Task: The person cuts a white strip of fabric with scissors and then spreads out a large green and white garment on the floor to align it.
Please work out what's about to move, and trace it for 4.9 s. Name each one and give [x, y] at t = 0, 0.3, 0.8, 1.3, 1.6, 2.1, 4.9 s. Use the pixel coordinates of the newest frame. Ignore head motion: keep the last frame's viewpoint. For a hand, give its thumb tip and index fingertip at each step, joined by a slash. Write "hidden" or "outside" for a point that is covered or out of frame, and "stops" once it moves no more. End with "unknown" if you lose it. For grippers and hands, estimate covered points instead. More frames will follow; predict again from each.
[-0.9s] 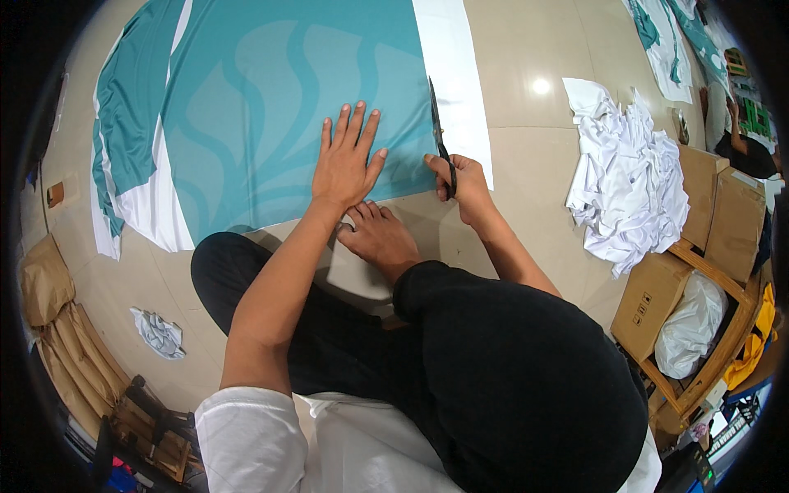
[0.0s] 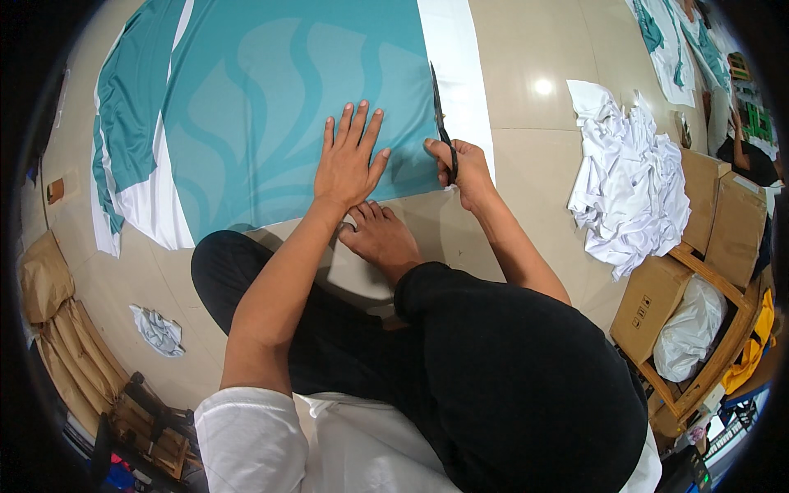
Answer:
black scissors: [441, 124] [442, 122] [440, 113] [440, 108] [439, 104] [438, 103] [431, 59]
right hand: [428, 142]/[441, 156] [427, 140]/[440, 153] [425, 131]/[440, 145] [425, 126]/[439, 140] [424, 120]/[439, 136] [422, 120]/[439, 133] [417, 75]/[430, 91]

